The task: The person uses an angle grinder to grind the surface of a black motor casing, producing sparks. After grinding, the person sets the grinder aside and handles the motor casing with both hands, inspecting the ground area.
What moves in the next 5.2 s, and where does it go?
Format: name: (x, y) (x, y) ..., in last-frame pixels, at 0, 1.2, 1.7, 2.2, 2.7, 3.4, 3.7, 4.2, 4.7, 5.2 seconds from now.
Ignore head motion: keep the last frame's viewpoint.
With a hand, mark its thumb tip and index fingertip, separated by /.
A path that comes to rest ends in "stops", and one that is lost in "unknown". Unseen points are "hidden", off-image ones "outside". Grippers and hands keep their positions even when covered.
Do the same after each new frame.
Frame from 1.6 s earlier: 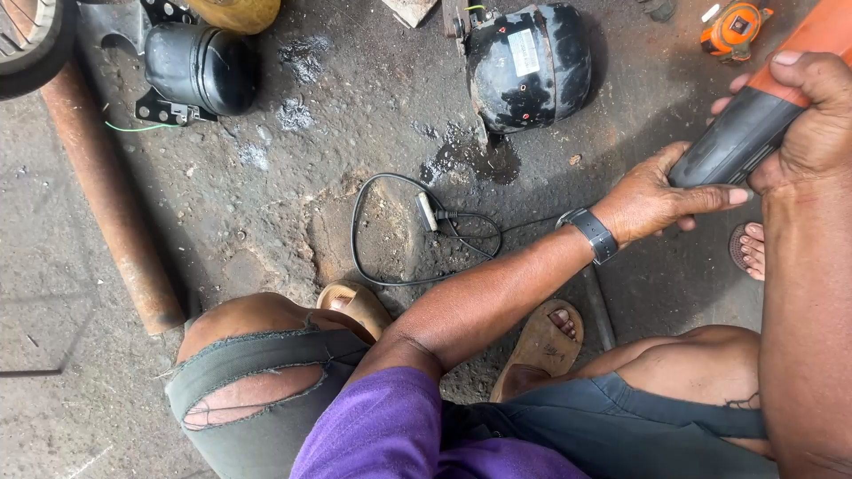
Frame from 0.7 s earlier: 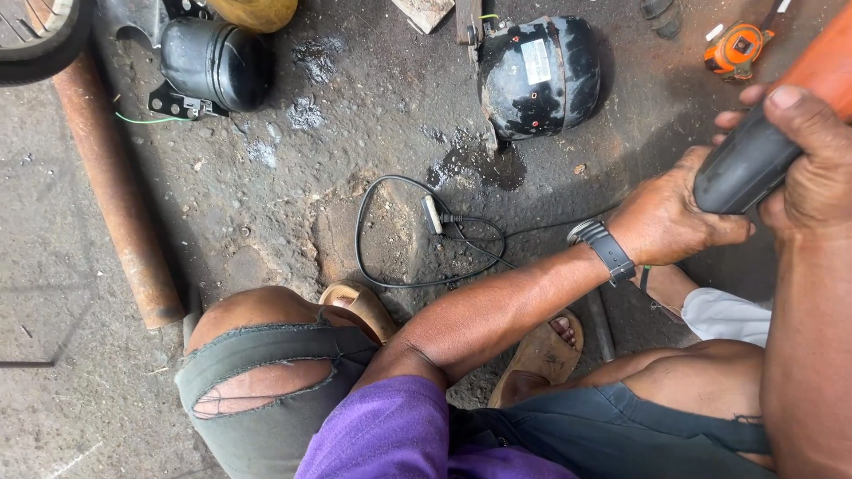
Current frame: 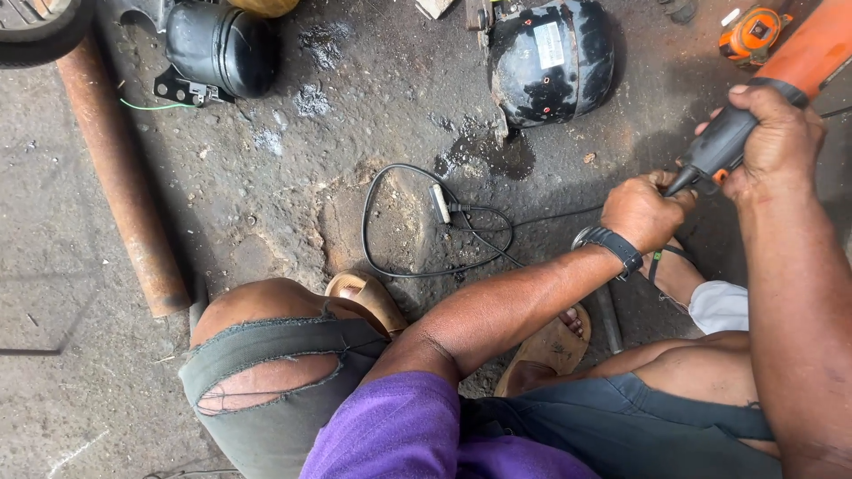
orange angle grinder: (801, 64) (768, 82) (746, 106) (705, 124) (684, 131) (678, 125) (674, 121) (671, 126) (667, 125) (664, 124)
left hand: (691, 195)/(687, 184) (708, 206)/(687, 224) (515, 66)/(473, 75) (522, 69)/(478, 81) (518, 66)/(479, 80) stops
right hand: (734, 95)/(745, 95) (713, 104)/(726, 110) (709, 143)/(743, 134) (687, 173)/(719, 146) (673, 179)/(708, 142) (666, 173)/(698, 141) (662, 176)/(693, 146) (664, 179)/(696, 146) (662, 175)/(692, 143) (661, 172)/(691, 142)

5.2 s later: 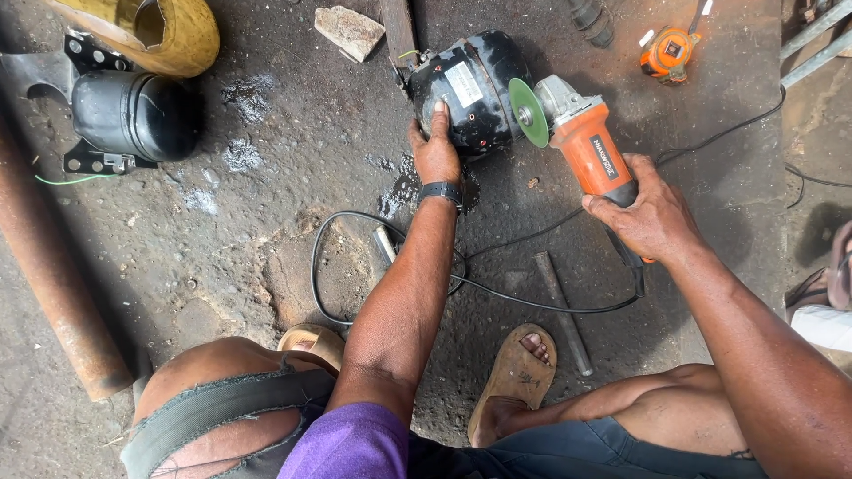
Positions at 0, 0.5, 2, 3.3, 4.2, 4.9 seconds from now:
orange angle grinder: (588, 152) (591, 148) (589, 134) (589, 142) (588, 137) (592, 144)
right hand: (591, 199)/(617, 166) (590, 195)/(614, 161) (586, 184)/(610, 142) (587, 192)/(609, 153) (584, 187)/(611, 146) (587, 192)/(616, 150)

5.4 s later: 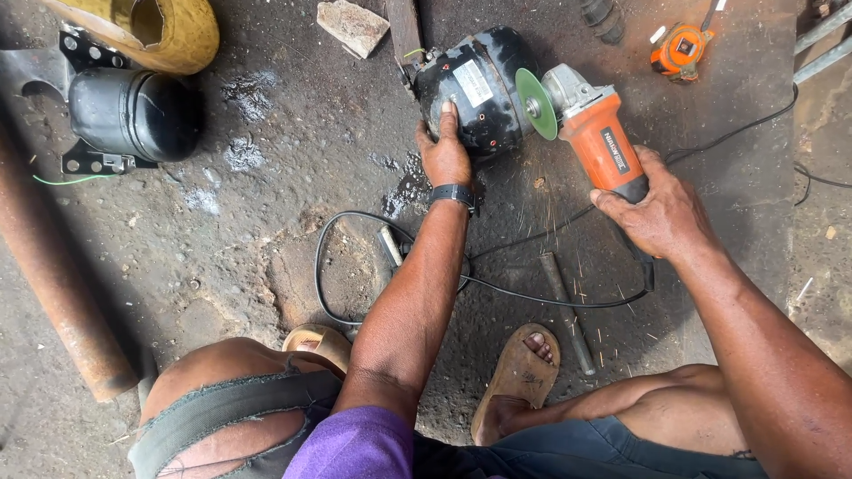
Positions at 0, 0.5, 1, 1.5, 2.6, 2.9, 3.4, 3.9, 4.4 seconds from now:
orange angle grinder: (602, 145) (604, 155) (597, 138) (599, 138) (604, 144) (610, 147) (609, 139) (606, 124) (609, 134)
left hand: (447, 106)/(420, 120) (446, 106)/(420, 121) (445, 105)/(420, 120) (446, 104)/(419, 119) (446, 100)/(422, 119) (446, 87)/(422, 111) stops
right hand: (596, 195)/(623, 153) (600, 204)/(631, 157) (593, 190)/(624, 142) (593, 188)/(623, 144) (599, 194)/(630, 147) (605, 196)/(634, 152) (605, 189)/(626, 150) (600, 175)/(616, 142) (605, 182)/(625, 143)

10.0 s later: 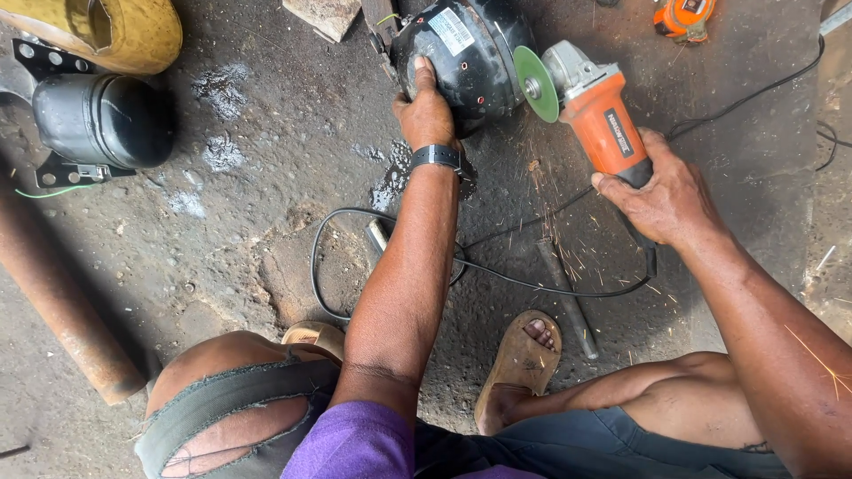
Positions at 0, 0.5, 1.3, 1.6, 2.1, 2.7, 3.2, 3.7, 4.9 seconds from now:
orange angle grinder: (603, 126) (604, 134) (598, 123) (606, 141) (613, 151) (608, 136) (600, 123) (603, 139) (601, 137)
right hand: (600, 179)/(624, 134) (600, 187)/(626, 142) (593, 175)/(618, 129) (602, 192)/(627, 147) (612, 199)/(637, 159) (605, 188)/(629, 140) (594, 176)/(622, 129) (599, 189)/(622, 146) (595, 188)/(620, 146)

